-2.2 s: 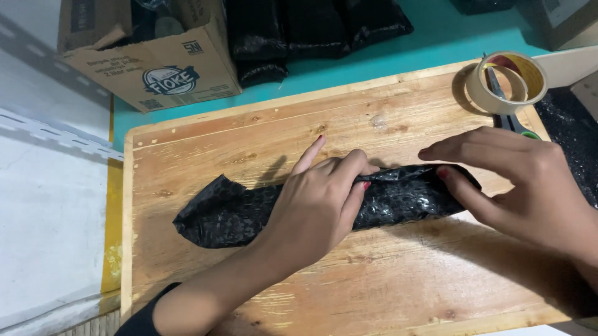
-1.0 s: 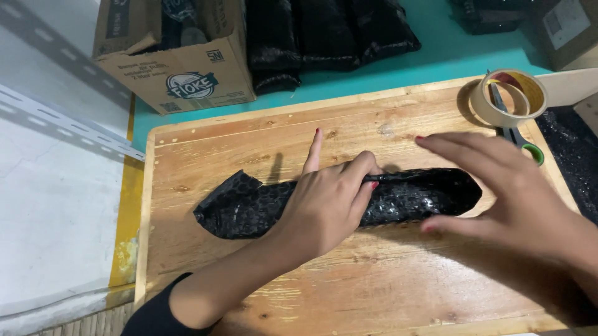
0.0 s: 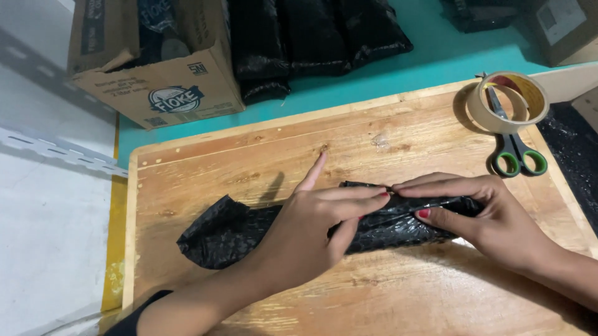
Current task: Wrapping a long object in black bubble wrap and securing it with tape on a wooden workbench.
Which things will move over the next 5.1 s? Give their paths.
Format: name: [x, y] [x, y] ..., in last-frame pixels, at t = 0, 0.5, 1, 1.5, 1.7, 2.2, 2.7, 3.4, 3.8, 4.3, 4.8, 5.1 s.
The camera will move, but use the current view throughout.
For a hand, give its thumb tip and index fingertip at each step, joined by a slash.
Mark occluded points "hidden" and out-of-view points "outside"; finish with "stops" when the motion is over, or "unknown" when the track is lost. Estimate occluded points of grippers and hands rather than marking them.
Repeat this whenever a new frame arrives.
long black bubble-wrapped package: [332, 224] [333, 223] [332, 221] [331, 218] [333, 217] [335, 217] [332, 220] [342, 226] [296, 224] [280, 230] [223, 236] [296, 248]
left hand: [351, 217]/[391, 197] [379, 249]/[381, 197] [371, 251]/[389, 206] [373, 250]/[384, 204] [372, 248]/[385, 208] [370, 236]/[388, 209] [371, 239]/[385, 226] [381, 244]/[386, 209] [373, 237]/[395, 207] [367, 241]/[376, 218] [336, 242]/[350, 226] outside
right hand: [420, 216]/[396, 192] [425, 212]/[399, 200] [430, 207]/[397, 199] [449, 193]/[418, 189] [454, 204]/[419, 193] [423, 238]/[421, 208] [431, 231]/[444, 222] [264, 81]/[254, 63] outside outside outside outside

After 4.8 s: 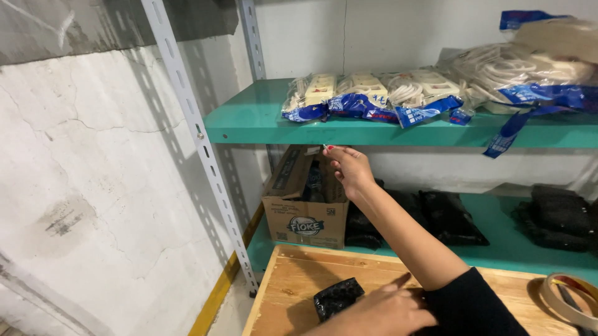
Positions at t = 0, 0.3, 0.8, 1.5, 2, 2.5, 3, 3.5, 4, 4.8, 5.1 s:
long black bubble-wrapped package: [344, 301] [395, 323] [395, 323] [395, 323] [420, 328] [418, 326] [416, 329] [403, 319] outside outside outside
small piece of clear tape: [326, 149] [327, 151] [329, 147] [365, 179] [481, 316] [480, 331] [482, 306] [478, 310] [466, 313] [475, 324] [474, 324]
left hand: [424, 329]/[435, 323] [327, 174]/[329, 169] [325, 139]/[328, 152] [366, 172]/[369, 174] outside/[461, 309] outside/[456, 315] outside/[456, 331] outside/[445, 314] outside outside/[475, 317] outside/[472, 313]
right hand: [327, 149]/[327, 149] [326, 148]/[325, 150] [329, 148]/[328, 148] [368, 180]/[364, 182] [488, 307]/[493, 319] [489, 326]/outside [494, 302]/[499, 315] [489, 310]/[495, 319] [478, 314]/[486, 334] [477, 317]/outside [476, 317]/outside

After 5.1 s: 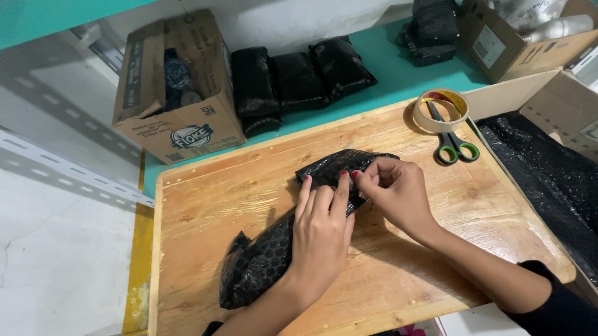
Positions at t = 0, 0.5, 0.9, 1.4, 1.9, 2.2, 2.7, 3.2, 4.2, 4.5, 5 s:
long black bubble-wrapped package: [304, 224] [303, 223] [302, 219] [300, 220] [299, 217] [298, 215] [299, 213] [298, 209] stops
small piece of clear tape: [354, 180] [355, 185] [353, 185] [353, 186] [352, 184] [350, 184] [349, 182] [346, 180] [339, 173] stops
left hand: [353, 213]/[348, 174] [349, 209]/[345, 167] [350, 208]/[340, 165] [350, 211]/[339, 170] [352, 197]/[338, 169] [347, 195]/[337, 168] [343, 194]/[336, 168] [340, 190]/[336, 164] [331, 186]/[330, 159] [340, 188]/[326, 157] [336, 213]/[318, 160]
right hand: [356, 173]/[367, 193] [355, 173]/[367, 193] [359, 183]/[359, 189] [359, 184]/[357, 185] [360, 180]/[367, 162] [359, 181]/[377, 167] [358, 181]/[378, 170] [352, 182]/[374, 170] [350, 203]/[366, 150] [354, 203]/[371, 144] [353, 223]/[334, 172]

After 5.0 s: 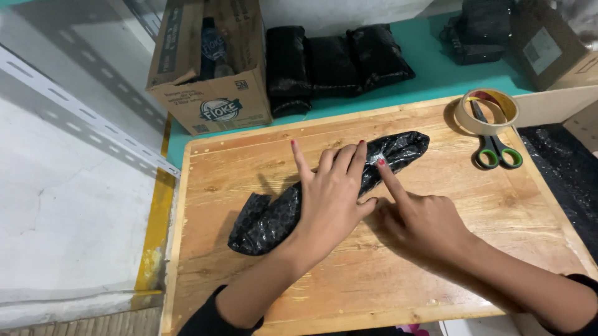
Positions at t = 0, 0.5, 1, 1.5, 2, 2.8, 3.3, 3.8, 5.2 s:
long black bubble-wrapped package: [327, 191] [333, 188] [324, 188] [327, 195] [327, 195] [327, 195] [327, 195] [327, 195] [315, 182]
small piece of clear tape: hidden hidden hidden outside outside [174, 0] [226, 235] [273, 254] [255, 245]
left hand: [370, 202]/[361, 146] [280, 226]/[240, 173] [258, 250]/[242, 198] [116, 67]/[156, 69] outside [196, 23]/[193, 19] [240, 230]/[240, 231] [284, 275]/[227, 203] [252, 220]/[257, 207]
right hand: [385, 216]/[373, 161] [383, 229]/[370, 195] [276, 234]/[259, 214] [210, 77]/[197, 61] outside outside [262, 199]/[257, 199] [295, 221]/[290, 227] [276, 236]/[270, 227]

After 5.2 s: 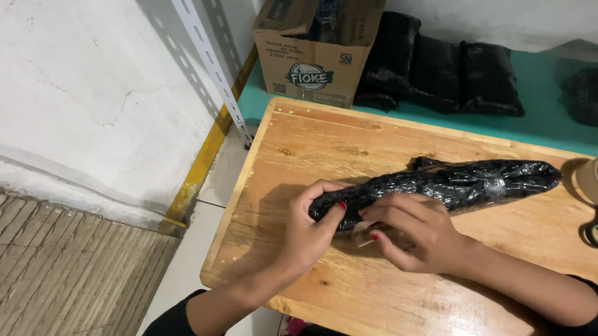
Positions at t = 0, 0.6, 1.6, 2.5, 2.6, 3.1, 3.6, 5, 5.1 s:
small piece of clear tape: [364, 233] [375, 219] [365, 225] [353, 223] stops
left hand: [342, 203]/[353, 192] [343, 205]/[353, 196] [368, 238]/[351, 226] [343, 278]/[350, 221] [339, 263]/[350, 218] [353, 241]/[351, 216] [357, 236]/[352, 215] [345, 255]/[345, 216] [353, 250]/[347, 219]
right hand: [375, 230]/[367, 218] [390, 226]/[372, 208] [372, 218]/[356, 223] [358, 244]/[360, 216] [358, 245]/[358, 215] [359, 241]/[358, 214] [357, 231]/[358, 211] [350, 238]/[352, 211] [351, 239]/[355, 215]

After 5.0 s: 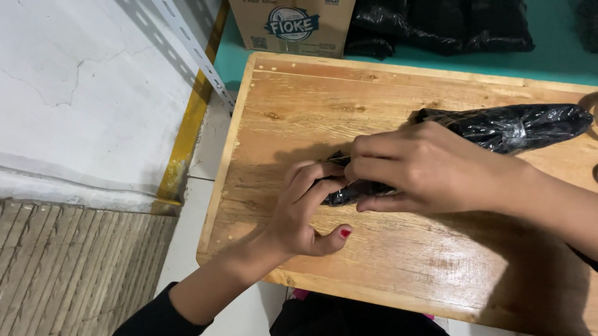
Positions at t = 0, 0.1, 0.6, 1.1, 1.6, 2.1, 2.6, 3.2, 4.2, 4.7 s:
left hand: [349, 228]/[346, 184] [358, 221]/[348, 186] [358, 207]/[346, 185] [354, 200]/[344, 185] [359, 202]/[351, 188] [357, 206]/[348, 194] [361, 209]/[347, 193] [363, 211]/[340, 212] [360, 202]/[346, 174] [369, 214]/[347, 172]
right hand: [354, 208]/[354, 177] [355, 209]/[357, 182] [354, 200]/[357, 174] [353, 205]/[357, 174] [361, 170]/[350, 169] [355, 170]/[345, 168] [350, 169]/[345, 167] [351, 169]/[347, 172] [363, 154]/[349, 154] [455, 203]/[443, 124]

